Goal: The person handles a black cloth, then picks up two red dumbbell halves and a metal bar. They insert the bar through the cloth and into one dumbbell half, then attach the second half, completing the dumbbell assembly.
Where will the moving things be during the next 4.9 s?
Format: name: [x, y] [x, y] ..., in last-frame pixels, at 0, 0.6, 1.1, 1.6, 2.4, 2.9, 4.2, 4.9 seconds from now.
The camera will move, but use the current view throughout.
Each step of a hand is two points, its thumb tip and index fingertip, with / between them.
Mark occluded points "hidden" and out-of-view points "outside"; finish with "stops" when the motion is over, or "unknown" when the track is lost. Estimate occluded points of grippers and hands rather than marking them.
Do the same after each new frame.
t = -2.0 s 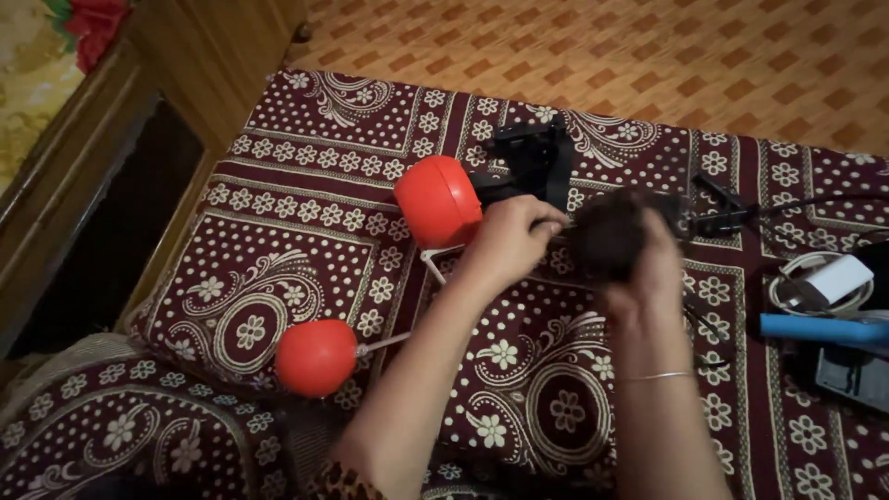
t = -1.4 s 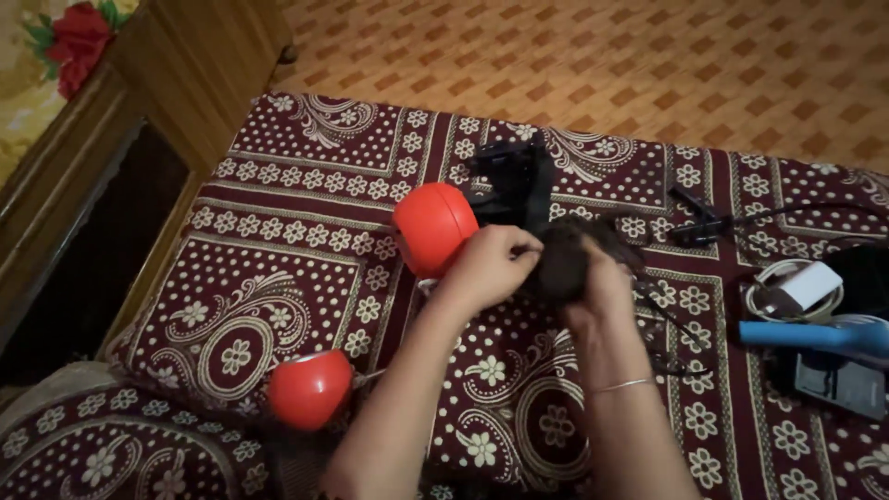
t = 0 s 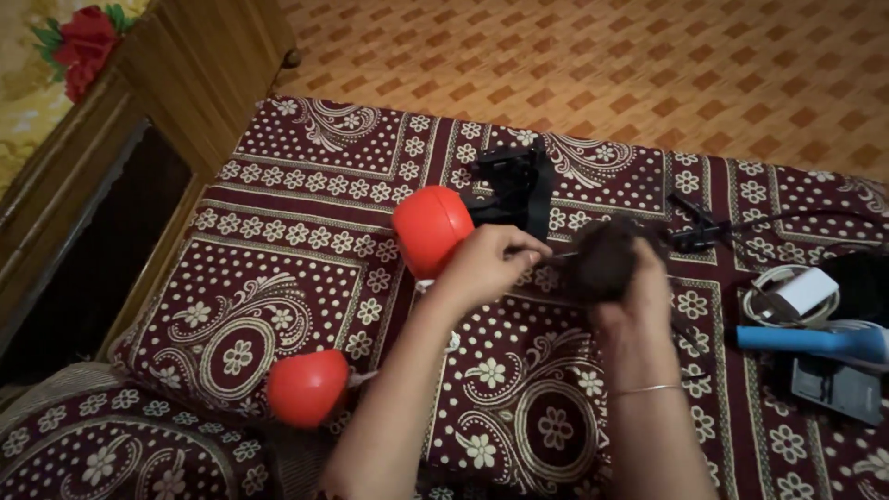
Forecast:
dark cloth: [606, 260] [605, 267] [585, 261] [580, 267] [626, 255] [610, 278] [641, 269] [593, 248]
black power cord: [558, 257] [572, 259] [559, 258] [555, 262] [578, 248] [571, 258] [568, 261] [536, 254]
left hand: [538, 258]/[546, 252] [564, 263]/[565, 245] [553, 265]/[561, 241] [554, 266]/[566, 244] [559, 257]/[561, 250] [555, 258]/[563, 250] [570, 217]/[548, 244] [540, 229]/[555, 212]
right hand: [630, 239]/[605, 231] [628, 241]/[607, 236] [595, 234]/[586, 230] [590, 237]/[584, 231] [649, 235]/[627, 225] [636, 249]/[615, 240] [669, 272]/[678, 250] [637, 248]/[626, 234]

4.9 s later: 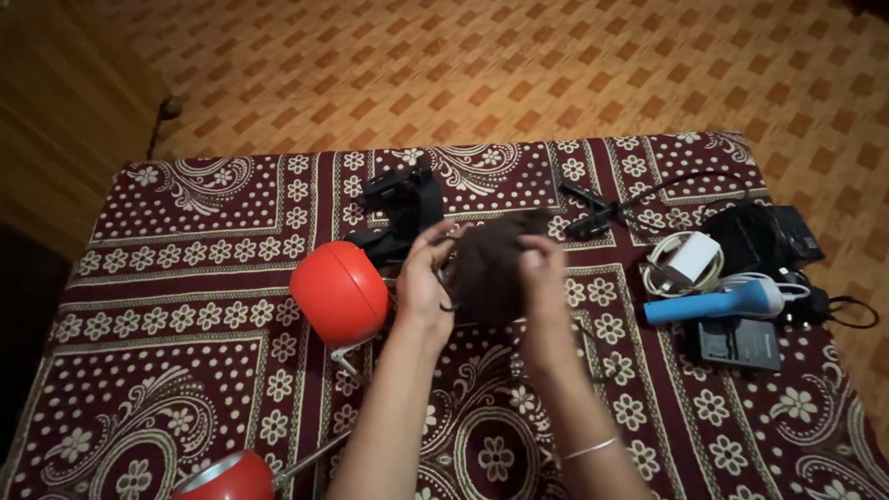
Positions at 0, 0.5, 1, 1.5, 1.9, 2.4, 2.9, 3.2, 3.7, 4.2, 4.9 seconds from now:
dark cloth: [492, 267] [447, 264] [462, 270] [467, 280] [478, 253] [495, 271] [454, 312] [491, 268] [449, 289] [473, 272] [457, 268]
black power cord: [444, 278] [431, 294] [432, 305] [437, 299] [458, 300] [430, 275] [425, 272] [449, 304] [432, 317] [438, 313] [469, 408]
left hand: [442, 252]/[454, 230] [412, 235]/[446, 220] [418, 238]/[454, 231] [425, 241]/[458, 228] [448, 249]/[452, 224] [427, 239]/[448, 226] [409, 239]/[428, 214] [443, 247]/[469, 228] [421, 253]/[453, 242] [430, 247]/[457, 235] [314, 262]/[283, 269]
right hand: [532, 259]/[522, 244] [467, 255]/[460, 242] [445, 276]/[462, 258] [470, 279]/[471, 261] [513, 232]/[488, 237] [502, 256]/[525, 217] [453, 297]/[452, 273] [490, 260]/[503, 225] [444, 305]/[456, 257] [468, 276]/[476, 242] [442, 252]/[470, 225]

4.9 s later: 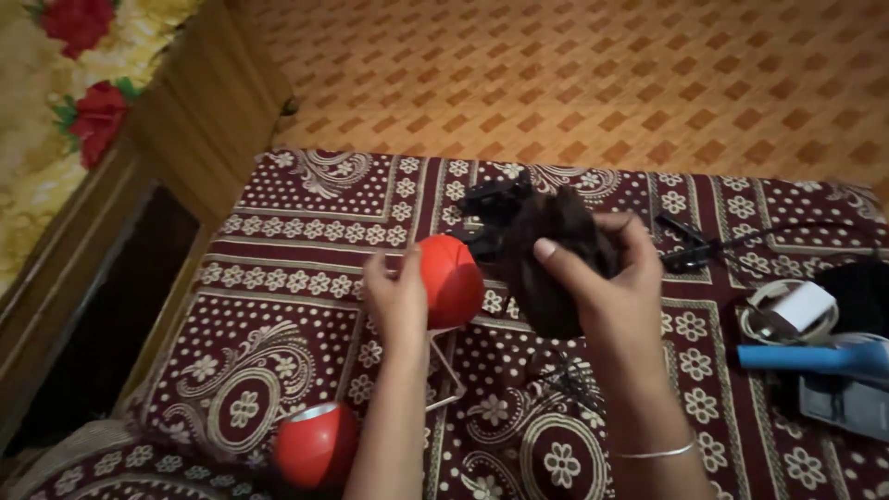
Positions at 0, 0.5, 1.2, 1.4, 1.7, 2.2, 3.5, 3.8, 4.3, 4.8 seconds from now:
dark cloth: [556, 261] [663, 287] [574, 263] [596, 235] [530, 247] [542, 255] [520, 235] [522, 198] [552, 202] [553, 216]
red desk lamp with metal arm: [442, 282] [455, 267] [534, 305] [521, 303] [521, 303] [521, 309] [547, 316] [559, 323] [527, 318] [532, 325]
left hand: [412, 242]/[382, 245] [497, 295]/[419, 234] [540, 342]/[526, 260] [470, 300]/[464, 259] [306, 258]/[292, 292] [303, 196]/[298, 192] [478, 197]/[451, 158] [457, 193]/[462, 158] [497, 190]/[487, 158] [496, 203]/[501, 164]
right hand: [545, 244]/[573, 224] [630, 269]/[665, 256] [558, 251]/[582, 241] [591, 223]/[618, 218] [563, 216]/[555, 204] [567, 221]/[556, 222] [536, 223]/[542, 209] [487, 218]/[513, 191] [523, 211]/[531, 194] [567, 169]/[538, 171]

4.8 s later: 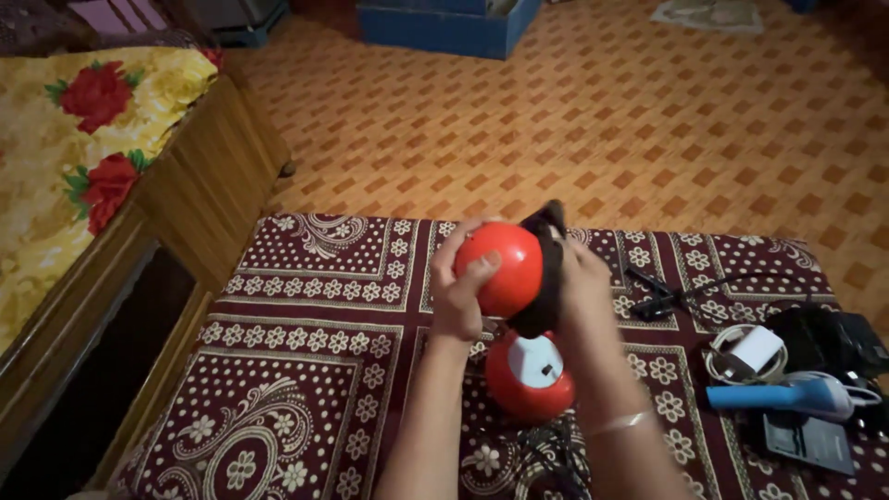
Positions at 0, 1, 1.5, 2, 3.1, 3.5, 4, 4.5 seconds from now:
dark cloth: [545, 271] [530, 299] [593, 261] [606, 294] [547, 361] [564, 372] [550, 352] [579, 391]
red desk lamp with metal arm: [529, 372] [542, 398] [523, 411] [518, 408] [534, 376] [531, 392] [521, 376] [534, 391]
left hand: [493, 260]/[497, 225] [461, 227]/[483, 218] [499, 201]/[519, 204] [470, 290]/[491, 276] [491, 354]/[523, 329] [497, 353]/[534, 334] [483, 344]/[521, 344] [494, 348]/[528, 336]
right hand: [555, 230]/[530, 231] [550, 255]/[530, 242] [592, 244]/[582, 235] [593, 300]/[594, 278] [526, 402]/[521, 369] [539, 335]/[534, 326] [489, 384]/[489, 358] [587, 359]/[578, 349]

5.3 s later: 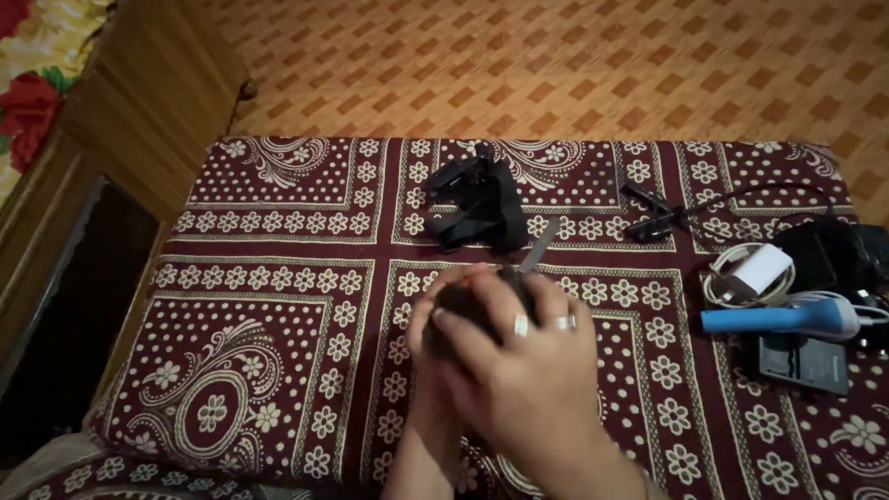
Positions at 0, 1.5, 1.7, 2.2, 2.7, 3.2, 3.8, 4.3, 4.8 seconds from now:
dark cloth: [479, 306] [586, 249] [544, 270] [592, 267] [522, 259] [506, 284] [513, 280] [489, 243] [536, 258]
red desk lamp with metal arm: [479, 322] [486, 328] [481, 326] [481, 309] [468, 281] [466, 277] [469, 280] [460, 266] [476, 272]
left hand: [436, 296]/[472, 266] [441, 287]/[492, 271] [441, 289]/[490, 273] [391, 261]/[430, 236] [409, 134]/[406, 111] [417, 36]/[416, 50] [474, 166]/[403, 129] [459, 243]/[448, 226] [460, 253]/[454, 228]
right hand: [450, 356]/[448, 317] [571, 260]/[566, 248] [547, 289]/[540, 267] [641, 238]/[614, 230] [526, 258]/[527, 228] [480, 309]/[504, 258] [492, 303]/[509, 260] [494, 250]/[494, 238] [531, 233]/[528, 235]

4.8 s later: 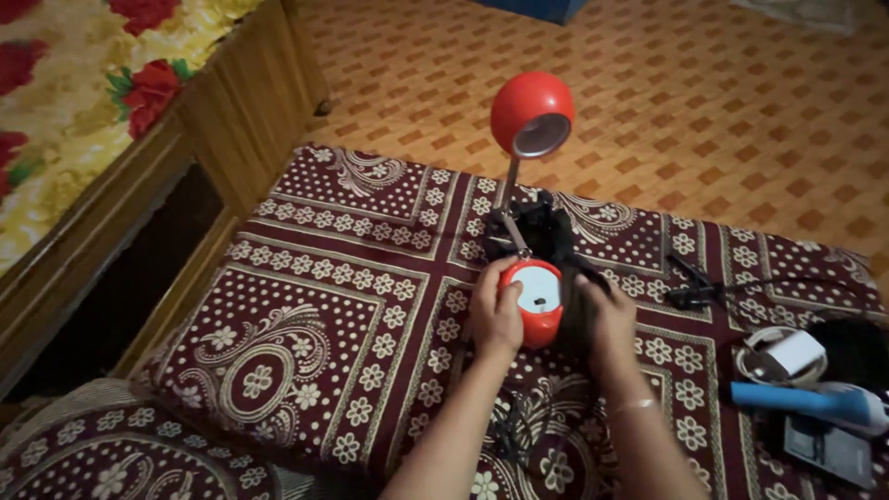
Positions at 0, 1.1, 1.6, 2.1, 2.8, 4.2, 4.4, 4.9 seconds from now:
dark cloth: [581, 303] [624, 304] [593, 318] [595, 297] [567, 268] [614, 286] [605, 269] [588, 302]
red desk lamp with metal arm: [531, 301] [535, 304] [536, 304] [540, 300] [551, 279] [577, 289] [578, 288] [581, 280]
left hand: [516, 282]/[513, 260] [509, 287]/[495, 266] [561, 279]/[549, 263] [555, 274]/[555, 267] [537, 252]/[545, 235] [563, 258]/[565, 247] stops
right hand: [581, 278]/[576, 281] [653, 292]/[659, 284] [582, 322]/[617, 315] [584, 304]/[619, 282] [573, 278]/[577, 250] [607, 263]/[595, 259] [606, 249]/[595, 249] [551, 322]/[571, 279]

